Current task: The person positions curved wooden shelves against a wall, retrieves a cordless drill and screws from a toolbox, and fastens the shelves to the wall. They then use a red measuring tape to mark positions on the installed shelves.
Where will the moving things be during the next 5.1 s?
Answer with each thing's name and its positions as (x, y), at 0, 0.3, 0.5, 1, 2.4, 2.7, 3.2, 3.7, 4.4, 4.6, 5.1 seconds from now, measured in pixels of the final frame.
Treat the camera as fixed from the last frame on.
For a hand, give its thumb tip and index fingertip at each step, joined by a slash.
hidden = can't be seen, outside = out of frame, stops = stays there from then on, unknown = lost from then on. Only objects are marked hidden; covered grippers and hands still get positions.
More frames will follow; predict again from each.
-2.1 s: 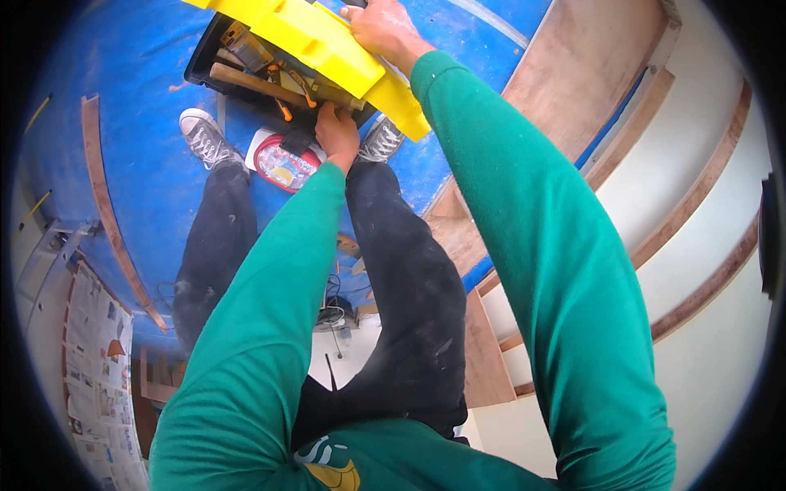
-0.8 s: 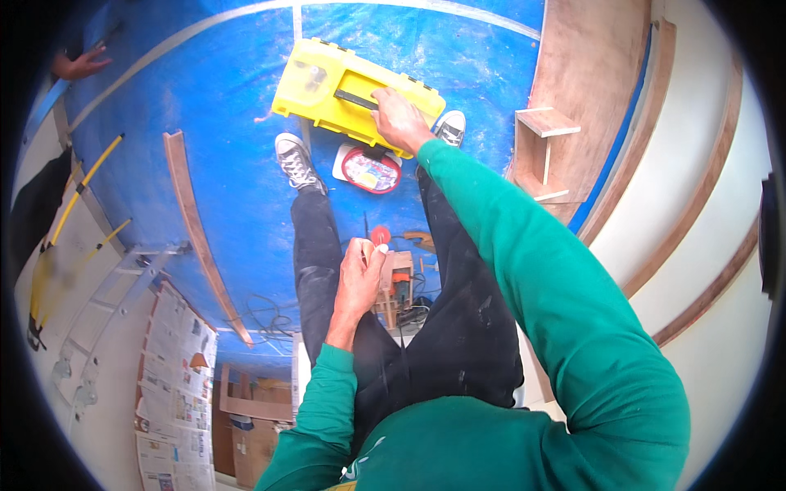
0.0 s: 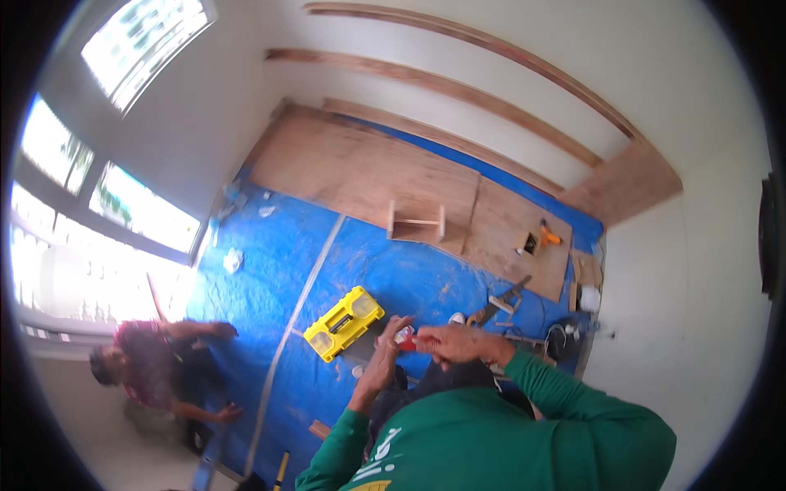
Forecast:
plumb line with red plastic holder: (411, 341) (559, 270) (582, 275) (606, 268) (660, 201) (673, 186) (666, 174) (660, 167) (653, 141) (663, 133) (655, 137)
left hand: (394, 336)/(401, 320) (522, 310)/(516, 310) (551, 296)/(545, 296) (585, 262)/(580, 264) (640, 180)/(635, 183) (647, 173)/(642, 175) (653, 165)/(651, 169) (648, 145)/(646, 149) (641, 150)/(638, 155) (642, 143)/(638, 149) (643, 138)/(640, 144)
right hand: (417, 341)/(420, 348) (562, 263)/(547, 272) (587, 269)/(575, 275) (609, 261)/(598, 262) (664, 204)/(661, 204) (676, 182)/(673, 179) (669, 172)/(667, 176) (664, 170)/(661, 166) (657, 146)/(656, 143) (662, 131)/(659, 130) (658, 139)/(655, 137)

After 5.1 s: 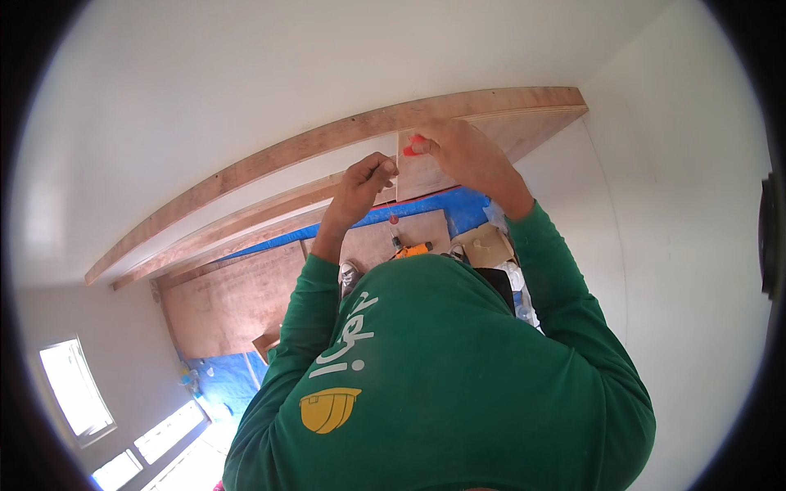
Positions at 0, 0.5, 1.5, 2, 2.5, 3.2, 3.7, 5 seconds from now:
plumb line with red plastic holder: (415, 146) (402, 130) (385, 134) (409, 157) (413, 147) (393, 126) (380, 110) (383, 130)
left hand: (390, 162)/(394, 173) (395, 161)/(403, 158) (397, 182)/(404, 181) (398, 162)/(402, 155) (379, 182)/(365, 151) (407, 137)/(413, 108) (381, 113)/(386, 108) (381, 128)/(384, 116)
right hand: (425, 145)/(417, 142) (415, 133)/(408, 114) (418, 130)/(404, 116) (431, 165)/(430, 152) (420, 142)/(414, 123) (398, 136)/(389, 127) (390, 170)/(392, 145) (391, 177)/(390, 174)

